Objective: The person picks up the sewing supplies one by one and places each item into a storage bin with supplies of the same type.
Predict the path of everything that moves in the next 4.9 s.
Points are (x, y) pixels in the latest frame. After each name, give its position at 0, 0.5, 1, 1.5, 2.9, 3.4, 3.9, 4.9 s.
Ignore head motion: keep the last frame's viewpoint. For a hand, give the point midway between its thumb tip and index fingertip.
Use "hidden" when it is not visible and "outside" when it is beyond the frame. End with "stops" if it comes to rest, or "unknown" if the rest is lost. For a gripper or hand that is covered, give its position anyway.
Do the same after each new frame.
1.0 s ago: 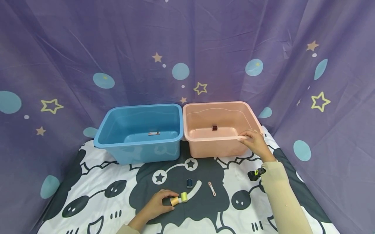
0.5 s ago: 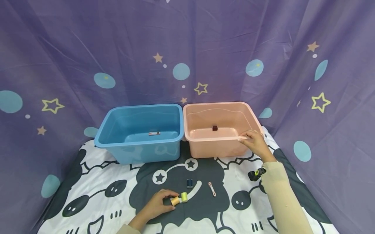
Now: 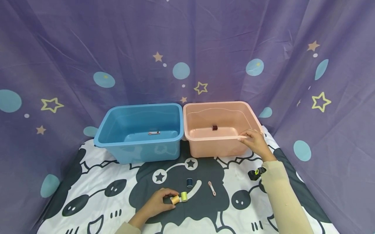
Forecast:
orange thread spool: (175, 200) (175, 199) (175, 196) (176, 193) (186, 181) (191, 177) (194, 173) (197, 161)
left hand: (173, 200) (173, 199) (174, 197) (174, 193) (184, 182) (189, 178) (192, 174) (194, 162)

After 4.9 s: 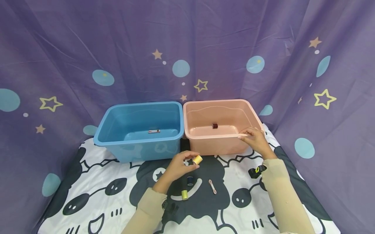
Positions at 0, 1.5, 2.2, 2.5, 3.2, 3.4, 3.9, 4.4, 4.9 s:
orange thread spool: (197, 160) (200, 144) (200, 139) (201, 137) (201, 131) (200, 130) (200, 127) (200, 126) (202, 124)
left hand: (194, 160) (196, 145) (197, 140) (197, 138) (197, 132) (197, 130) (196, 128) (196, 126) (198, 125)

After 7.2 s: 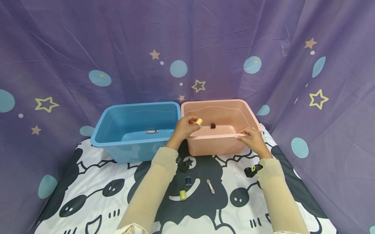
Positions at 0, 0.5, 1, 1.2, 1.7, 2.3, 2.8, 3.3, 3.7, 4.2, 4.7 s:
left hand: (195, 122) (195, 121) (194, 122) (193, 123) (190, 127) (188, 134) (185, 141) (186, 148) (184, 155) (184, 164) (183, 169)

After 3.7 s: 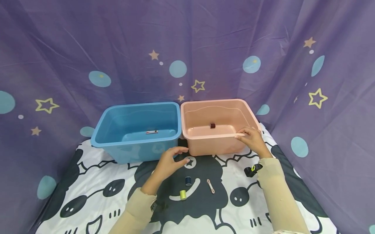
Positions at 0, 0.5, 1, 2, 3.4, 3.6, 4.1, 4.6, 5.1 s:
left hand: (184, 155) (184, 163) (182, 169) (180, 176) (180, 183) (180, 184) (181, 187) (181, 190) (181, 193)

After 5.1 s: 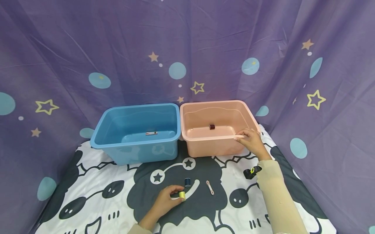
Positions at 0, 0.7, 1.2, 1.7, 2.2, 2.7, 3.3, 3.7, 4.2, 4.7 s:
yellow-green thread spool: (182, 196) (182, 196) (182, 195) (182, 194) (182, 192) (182, 189) (184, 186) (186, 184) (187, 181) (189, 178)
left hand: (180, 194) (179, 197) (179, 196) (179, 195) (179, 193) (178, 191) (181, 187) (182, 184) (184, 181) (185, 178)

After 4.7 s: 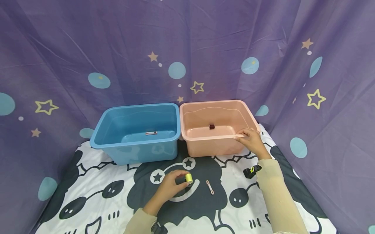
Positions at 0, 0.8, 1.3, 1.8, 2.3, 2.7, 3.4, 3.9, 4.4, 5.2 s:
yellow-green thread spool: (189, 178) (190, 175) (191, 174) (193, 172) (194, 170) (196, 167) (198, 163) (200, 158) (200, 155) (199, 149)
left hand: (185, 178) (186, 176) (188, 174) (189, 172) (190, 170) (191, 167) (194, 163) (196, 158) (195, 155) (194, 149)

